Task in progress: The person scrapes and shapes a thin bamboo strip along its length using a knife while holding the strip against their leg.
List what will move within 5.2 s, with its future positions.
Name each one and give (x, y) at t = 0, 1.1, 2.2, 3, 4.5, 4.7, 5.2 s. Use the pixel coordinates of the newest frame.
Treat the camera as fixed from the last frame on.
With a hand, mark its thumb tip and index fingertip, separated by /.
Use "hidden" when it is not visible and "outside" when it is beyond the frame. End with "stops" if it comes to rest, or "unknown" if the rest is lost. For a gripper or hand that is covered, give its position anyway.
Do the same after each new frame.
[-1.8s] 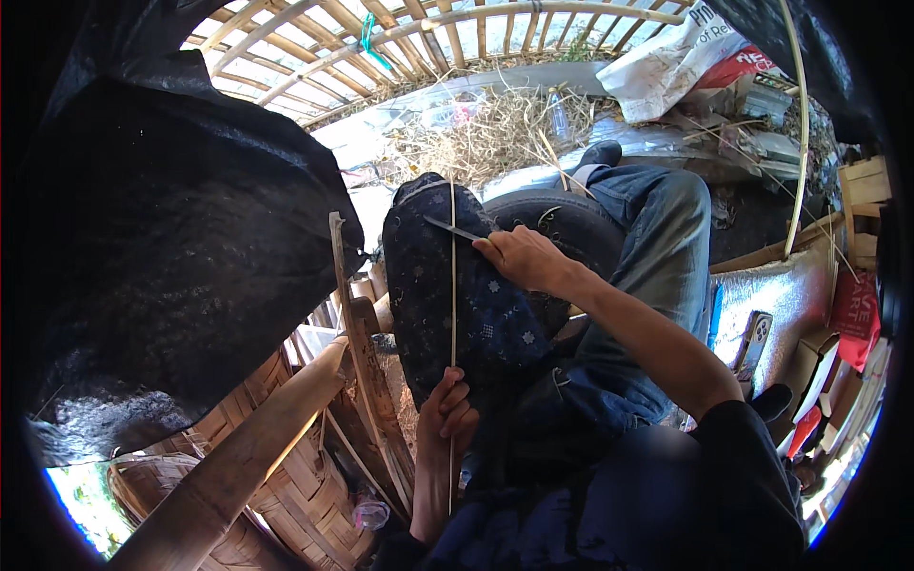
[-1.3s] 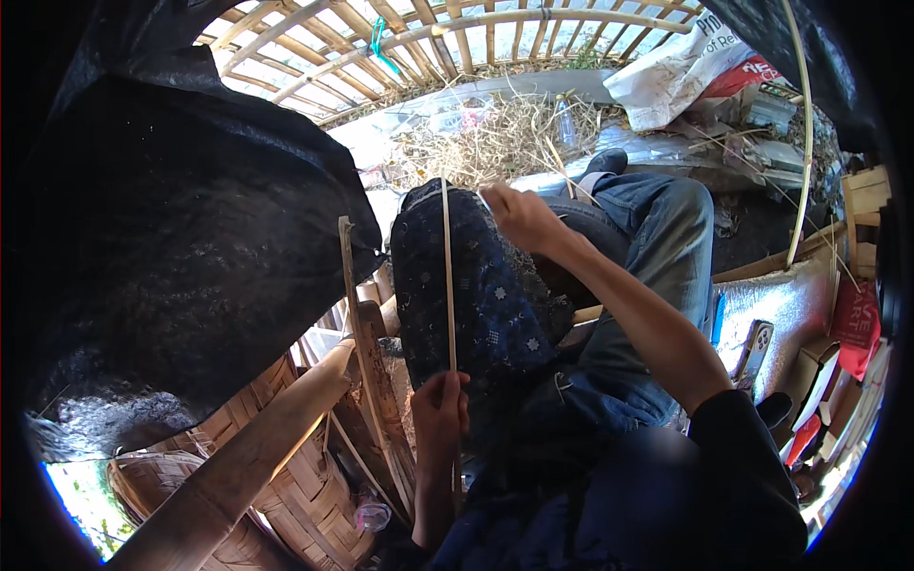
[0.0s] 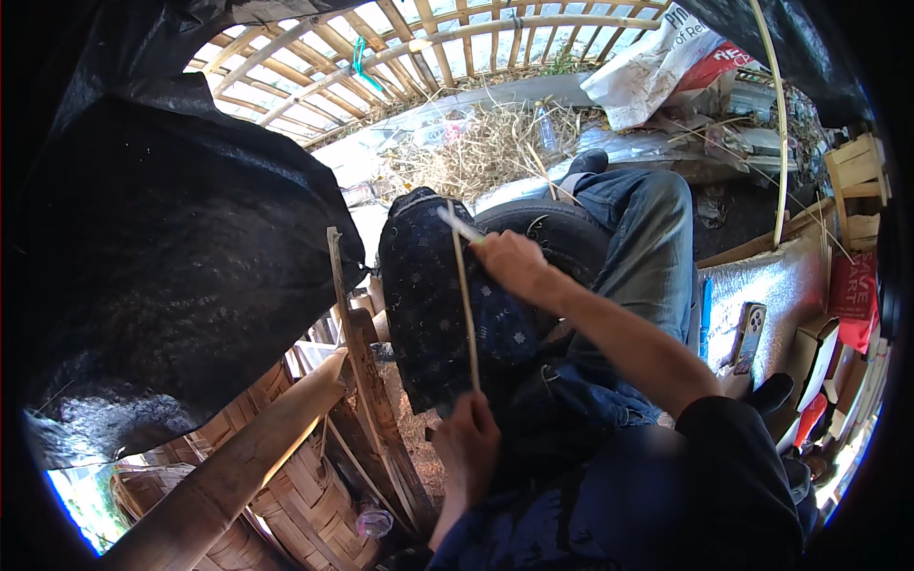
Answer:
thin bamboo strip: (474, 360) (458, 343) (458, 335) (455, 326) (455, 317) stops
knife with green handle: (477, 237) (472, 202) (478, 222) (481, 266) (481, 234) (484, 233) (492, 203)
left hand: (478, 398)/(477, 399) (461, 361)/(467, 366) (460, 363)/(466, 366) (457, 364)/(468, 364) (448, 379)/(460, 398) (447, 377)/(460, 396) (449, 368)/(460, 386)
right hand: (470, 245)/(492, 257) (469, 197)/(483, 204) (482, 219)/(489, 229) (483, 265)/(491, 279) (484, 233)/(500, 246) (488, 233)/(501, 254) (497, 207)/(505, 222)

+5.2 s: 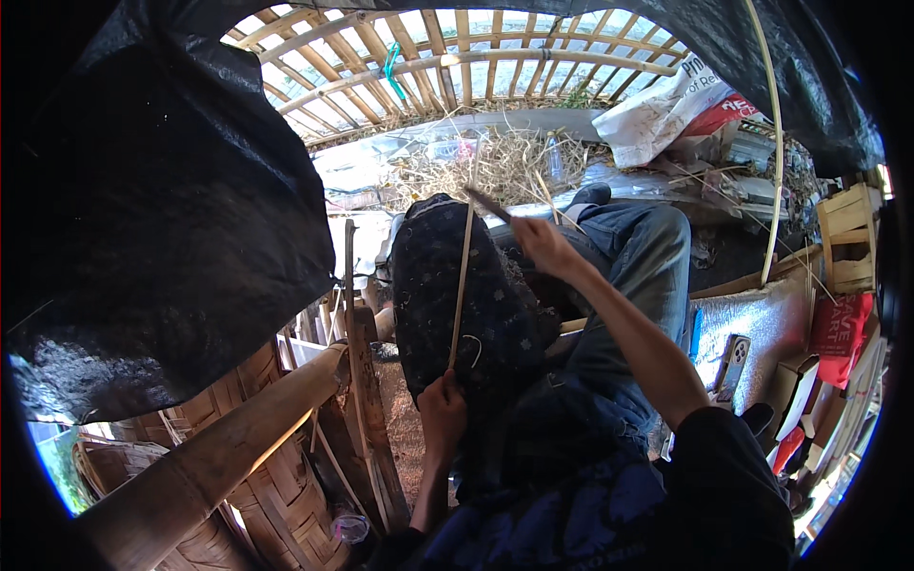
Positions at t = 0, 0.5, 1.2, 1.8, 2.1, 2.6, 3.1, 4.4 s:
thin bamboo strip: (457, 323) (459, 312) (461, 309) stops
knife with green handle: (507, 217) (497, 243) (487, 234) (499, 247) (493, 236) (499, 199) (493, 209) (492, 218)
right hand: (512, 221)/(516, 237) (501, 241)/(515, 255) (491, 231)/(505, 247) (501, 256)/(505, 271) (500, 238)/(513, 250) (501, 198)/(515, 211) (493, 214)/(504, 228) (476, 244)/(497, 244)

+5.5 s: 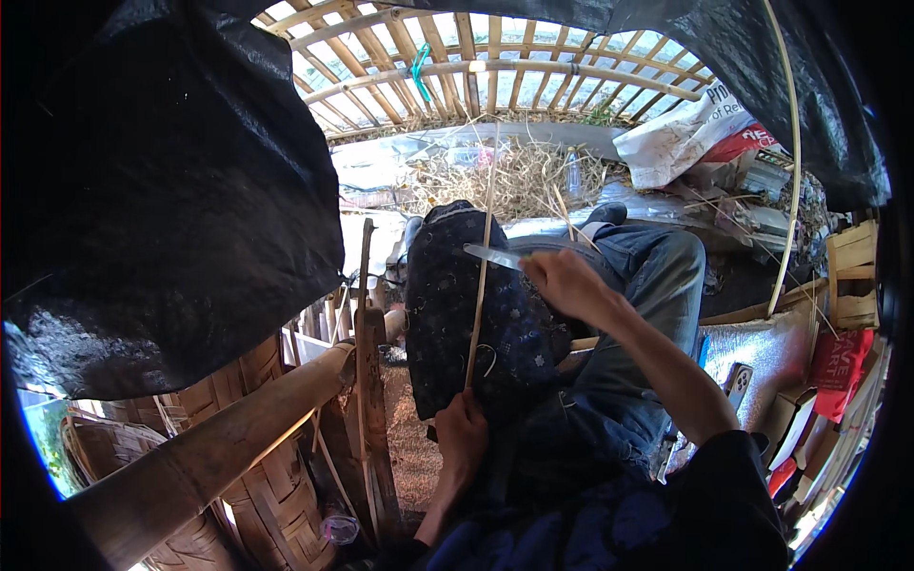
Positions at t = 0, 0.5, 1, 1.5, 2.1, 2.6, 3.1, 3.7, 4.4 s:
thin bamboo strip: (477, 317) (484, 320) (490, 322) (487, 323) (476, 316) (466, 323) (466, 331) (464, 323) (455, 323)
knife with green handle: (517, 263) (521, 314) (530, 288) (533, 241) (529, 225) (514, 272) (517, 263) (494, 271) (494, 256)
left hand: (470, 389)/(476, 406) (474, 391)/(473, 406) (475, 394)/(473, 410) (476, 394)/(474, 408) (460, 389)/(466, 410) (447, 393)/(447, 419) (449, 393)/(451, 418) (453, 390)/(458, 417) (444, 393)/(445, 419)
right hand: (524, 263)/(541, 275) (527, 302)/(545, 319) (533, 286)/(547, 295) (538, 252)/(549, 261) (539, 230)/(547, 247) (524, 270)/(544, 287) (522, 261)/(525, 287) (501, 262)/(514, 276) (497, 255)/(512, 270)

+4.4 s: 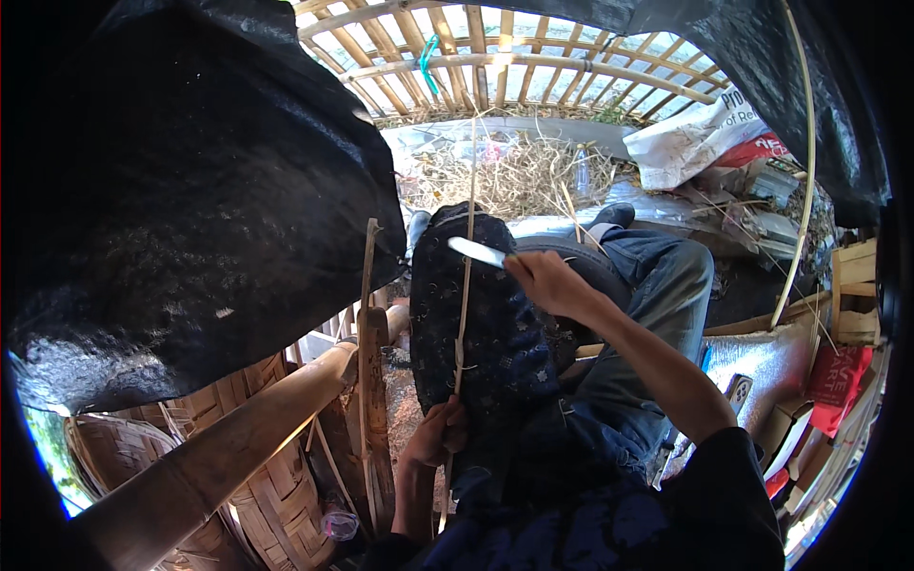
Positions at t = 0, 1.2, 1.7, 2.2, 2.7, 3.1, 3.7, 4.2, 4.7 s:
knife with green handle: (503, 260) (496, 285) (491, 269) (496, 282) (498, 299) (503, 192) (490, 284) (499, 249) (521, 275)
left hand: (448, 395)/(448, 421) (455, 370)/(455, 395) (448, 363)/(447, 393) (462, 361)/(463, 386) (461, 357)/(464, 379) (457, 395)/(461, 424) (460, 387)/(466, 414) (456, 386)/(460, 413) (445, 375)/(455, 403)
right hand: (507, 259)/(521, 274) (500, 284)/(515, 300) (498, 267)/(522, 283) (500, 282)/(508, 302) (505, 288)/(529, 316) (503, 188)/(526, 207) (496, 279)/(501, 287) (506, 249)/(523, 272) (530, 275)/(545, 303)

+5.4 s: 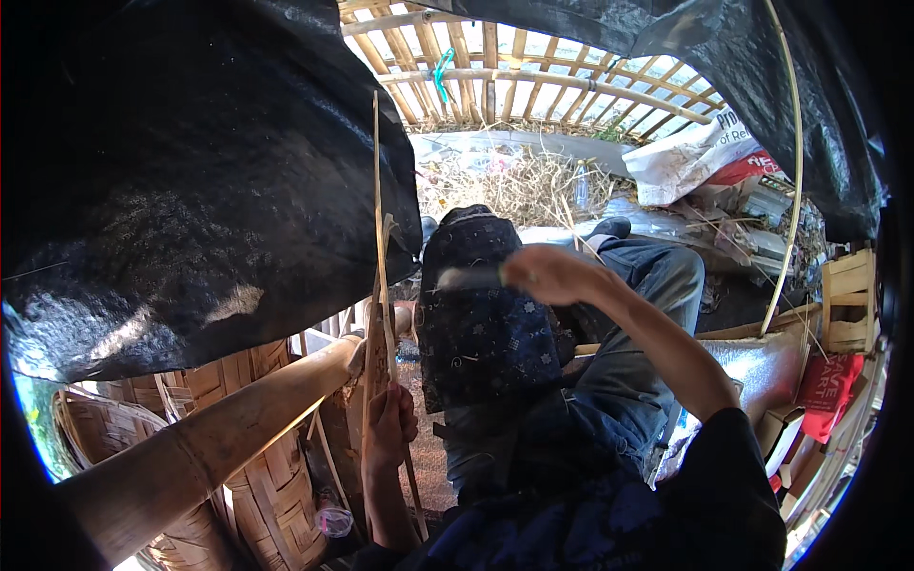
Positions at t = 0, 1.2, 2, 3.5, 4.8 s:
thin bamboo strip: (387, 317) (416, 304) (387, 313) (467, 316) (483, 338)
knife with green handle: (497, 277) (587, 237) (454, 296) (539, 269) (561, 222)
left hand: (391, 381)/(401, 406) (414, 375)/(421, 403) (390, 385)/(401, 413) (460, 359)/(465, 384) (460, 432)/(464, 455)
right hand: (511, 276)/(513, 279) (582, 249)/(585, 250) (467, 288)/(474, 283) (541, 280)/(547, 272) (554, 219)/(559, 251)

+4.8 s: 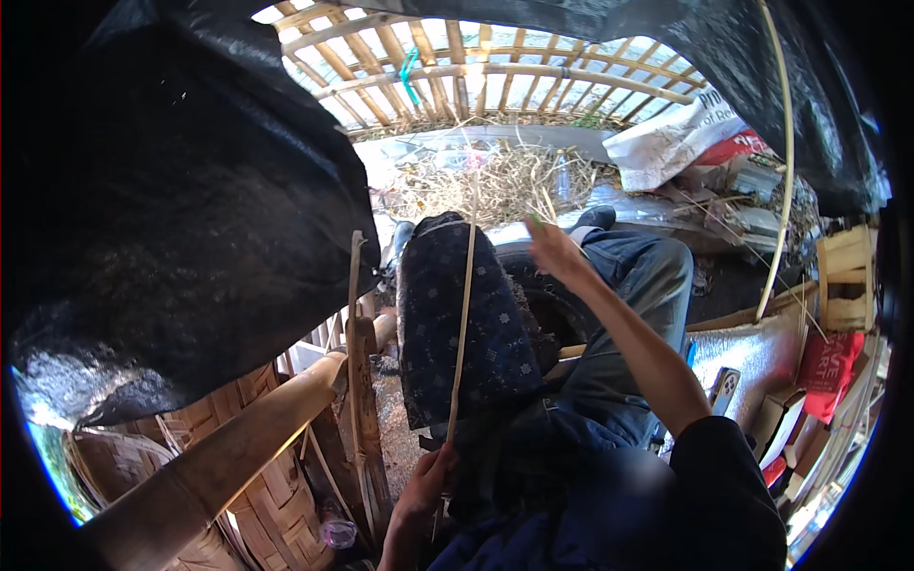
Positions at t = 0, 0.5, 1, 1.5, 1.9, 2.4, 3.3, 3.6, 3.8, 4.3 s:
thin bamboo strip: (461, 350) (468, 368) (451, 391) (456, 392) (457, 395) (452, 404) (455, 401) (454, 393) (455, 399) (501, 358)
knife with green handle: (533, 223) (518, 195) (513, 295) (497, 292) (486, 290) (522, 230) (496, 241) (495, 277) (498, 262) (534, 274)
left hand: (447, 445)/(453, 467) (450, 407)/(460, 421) (444, 412)/(448, 429) (452, 421)/(462, 444) (454, 424)/(463, 447) (446, 455)/(455, 477) (437, 452)/(452, 471) (437, 441)/(451, 459) (436, 451)/(449, 470) (487, 375)/(498, 397)
right hand: (525, 221)/(534, 252) (491, 214)/(498, 225) (518, 294)/(530, 311) (497, 292)/(516, 309) (485, 292)/(504, 305) (519, 226)/(521, 245) (492, 243)/(506, 258) (501, 278)/(512, 293) (496, 262)/(511, 279) (511, 299)/(510, 308)

